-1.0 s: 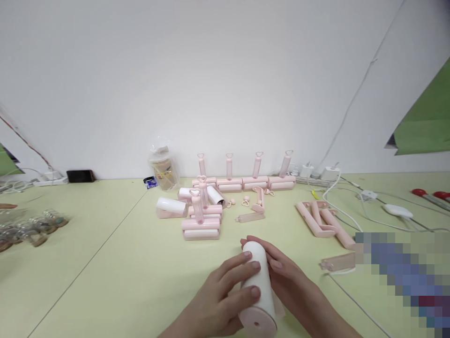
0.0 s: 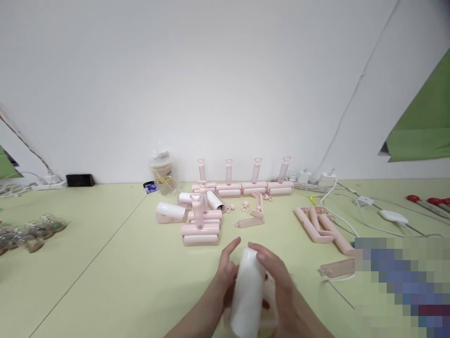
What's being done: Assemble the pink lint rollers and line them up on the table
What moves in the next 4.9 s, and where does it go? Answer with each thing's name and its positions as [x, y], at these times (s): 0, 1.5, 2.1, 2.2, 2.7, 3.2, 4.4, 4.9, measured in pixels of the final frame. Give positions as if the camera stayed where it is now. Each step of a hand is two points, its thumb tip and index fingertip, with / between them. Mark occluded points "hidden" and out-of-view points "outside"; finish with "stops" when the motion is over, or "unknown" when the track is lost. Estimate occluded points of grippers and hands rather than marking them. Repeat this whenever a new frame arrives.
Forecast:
white adhesive roll: [248, 293] [214, 260] [243, 270] [244, 271] [246, 281] [238, 301] [234, 324] [239, 292]
pink roller frame: [259, 206] [276, 217] [264, 277] [266, 280] [265, 299] [254, 325] outside [261, 298]
left hand: [238, 260]/[237, 238] [213, 236]/[216, 232] [236, 242]/[226, 233] [238, 242]/[229, 233] [276, 295]/[246, 243] outside/[244, 266] outside/[250, 315] [242, 336]/[259, 281]
right hand: [246, 321]/[259, 256] [273, 215]/[272, 209] [255, 258]/[261, 258] [257, 257]/[262, 258] [263, 257]/[264, 241] [269, 309]/[255, 306] [272, 337]/[270, 333] [262, 304]/[250, 268]

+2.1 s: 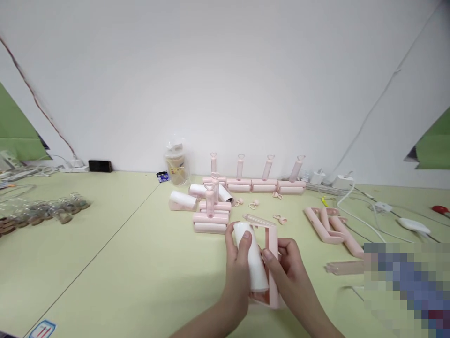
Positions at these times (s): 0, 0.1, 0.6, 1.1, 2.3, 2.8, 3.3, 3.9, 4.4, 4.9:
white adhesive roll: [252, 256] [252, 257] [254, 265] [245, 282] [242, 299] [248, 273] [248, 258] [249, 280] [247, 285] [250, 287]
pink roller frame: [272, 263] [274, 265] [272, 282] [260, 302] [259, 322] [269, 279] [261, 250] [252, 266] [250, 273] [250, 273]
translucent pink roller cover: [269, 296] [269, 296] [269, 296] [269, 296] [269, 296] [269, 296] [269, 296] [252, 295] stops
left hand: [246, 230]/[236, 222] [248, 230]/[239, 223] [283, 278]/[256, 233] [247, 337]/[252, 253] outside/[256, 295] [249, 309]/[267, 266] [262, 270]/[249, 233] [235, 309]/[234, 272] [236, 304]/[235, 270] [233, 300]/[234, 268]
right hand: [265, 246]/[270, 248] [266, 245]/[270, 248] [272, 246]/[273, 233] [274, 293]/[261, 289] [276, 316]/[274, 311] [269, 286]/[258, 255] [262, 256]/[255, 235] [259, 274]/[246, 259] [258, 283]/[247, 274] [265, 227]/[265, 223]

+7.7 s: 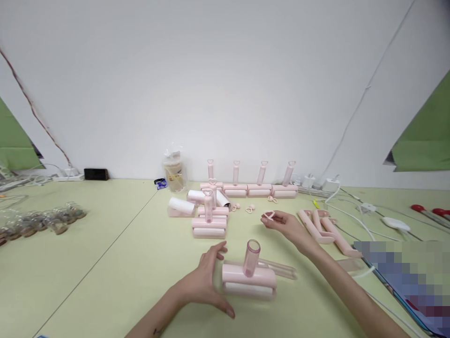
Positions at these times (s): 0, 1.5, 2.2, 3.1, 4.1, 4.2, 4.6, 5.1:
white adhesive roll: [248, 289] [253, 291] [255, 289] [207, 249] stops
pink roller frame: [249, 276] [256, 278] [256, 277] [207, 238] stops
translucent pink roller cover: [248, 296] [253, 297] [255, 294] [207, 254] stops
clear pink handle tube: [251, 258] [252, 259] [255, 259] [204, 222] stops
pink hanging loop cap: [269, 216] [256, 232] [256, 235] [203, 203] stops
white roll in clear cover: [222, 199] [222, 199] [222, 199] [222, 199] [236, 189] [245, 195] [268, 228] [273, 238]
white roll in clear cover: [197, 196] [197, 196] [197, 196] [197, 196] [198, 196] [195, 198] [185, 208] [167, 258]
white adhesive roll: [181, 206] [181, 206] [181, 206] [181, 206] [182, 209] [179, 211] [164, 222] [132, 293]
translucent pink roller cover: [179, 213] [179, 213] [179, 213] [179, 213] [179, 216] [176, 218] [160, 229] [144, 298]
left hand: [234, 310]/[224, 244] [259, 238]/[255, 265] [255, 237]/[261, 260] [198, 245]/[202, 237] [193, 217]/[203, 191] unknown
right hand: [261, 217]/[264, 222] [254, 240]/[250, 240] [260, 241]/[246, 229] [248, 230]/[242, 231] [238, 192]/[241, 188] [246, 198]/[250, 193] [271, 231]/[270, 223] [277, 244]/[273, 235]

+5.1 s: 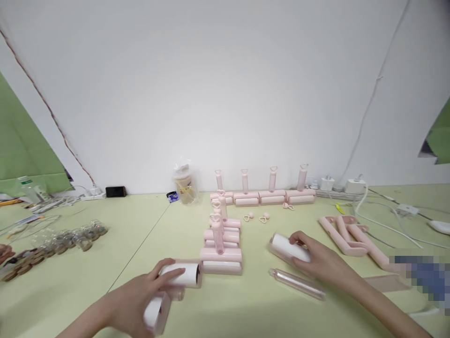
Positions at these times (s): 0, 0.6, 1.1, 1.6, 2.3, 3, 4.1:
white adhesive roll: [221, 267] [222, 263] [216, 231] [221, 228] stops
pink roller frame: [221, 254] [223, 252] [219, 222] stops
translucent pink roller cover: [222, 272] [221, 267] [215, 235] [222, 232] stops
clear pink handle tube: [218, 236] [220, 235] [217, 207] stops
pink hanging loop cap: [216, 218] [218, 218] [216, 191] stops
assembled pink lint roller: [226, 238] [225, 237] [219, 213] stops
assembled pink lint roller: [227, 223] [226, 224] [223, 205] stops
white roll in clear cover: [181, 274] [233, 290] [240, 248] [256, 239] stops
white adhesive roll: [149, 312] [204, 329] [217, 266] [237, 257] [237, 259] [265, 274] [263, 276]
translucent pink roller cover: [160, 317] [214, 335] [207, 277] [228, 268] [237, 274] [219, 272] [232, 332]
clear pink handle tube: [174, 293] [225, 313] [233, 262] [250, 253] [238, 249] stops
left hand: [141, 337]/[181, 272] outside/[237, 288] [218, 293]/[243, 243] [242, 282]/[259, 231] [231, 279]/[227, 254] [214, 257]/[217, 237] [240, 271]/[229, 293]
right hand: [297, 257]/[292, 247] [237, 264]/[227, 238] [225, 224]/[223, 218] [273, 238]/[264, 238] [269, 276]/[257, 258] [266, 276]/[266, 253] [243, 308]/[232, 314]

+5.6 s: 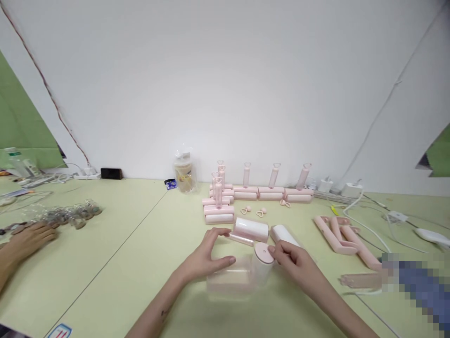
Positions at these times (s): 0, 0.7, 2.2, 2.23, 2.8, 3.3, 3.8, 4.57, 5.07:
white adhesive roll: [261, 266] [263, 269] [263, 263] [264, 263] [263, 267] [254, 250] [241, 249] [250, 252] [267, 273]
round pink end cap: hidden hidden [283, 286] [282, 286] [278, 296] hidden hidden hidden hidden
pink roller frame: [329, 235] [329, 235] [329, 235] [329, 235] [329, 235] [329, 235] [333, 243] [308, 261] [290, 282]
left hand: [233, 262]/[232, 233] [268, 267]/[266, 246] [244, 238]/[249, 243] [244, 239]/[249, 243] [246, 240]/[252, 242] [240, 220]/[258, 240] [231, 221]/[247, 237] [233, 223]/[252, 237] [251, 234]/[270, 254]
right hand: [267, 247]/[283, 264] [273, 243]/[281, 260] [279, 282]/[274, 266] [279, 283]/[272, 266] [270, 294]/[264, 279] [273, 288]/[260, 263] [311, 224]/[315, 222] [298, 221]/[287, 227] [286, 238]/[273, 233]

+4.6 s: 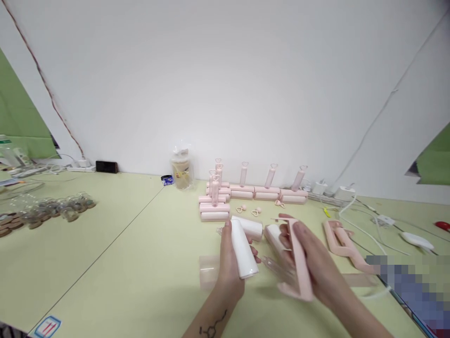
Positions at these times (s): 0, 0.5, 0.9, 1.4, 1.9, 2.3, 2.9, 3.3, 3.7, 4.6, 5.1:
white adhesive roll: [243, 250] [259, 271] [255, 273] [250, 276] [253, 317] [252, 314] [253, 256] [260, 263] [264, 268] [249, 300] [251, 304]
translucent pink roller cover: [211, 271] [211, 271] [211, 271] [211, 271] [211, 271] [211, 271] [211, 271] [211, 271] [240, 282] [247, 304] [249, 304]
pink roller frame: [300, 260] [281, 280] [283, 286] [267, 292] [268, 322] [269, 318] [268, 257] [273, 261] [269, 255] [254, 286] [253, 288]
left hand: [228, 221]/[246, 236] [245, 232]/[263, 252] unknown
right hand: [292, 221]/[281, 226] [279, 237]/[267, 232] [279, 242]/[268, 235] [268, 262]/[263, 256] [270, 322]/[259, 313] [277, 318]/[269, 320] [266, 277]/[258, 249] [273, 258]/[265, 239] [274, 261]/[271, 242] [259, 294]/[248, 281] [295, 279]/[303, 281]

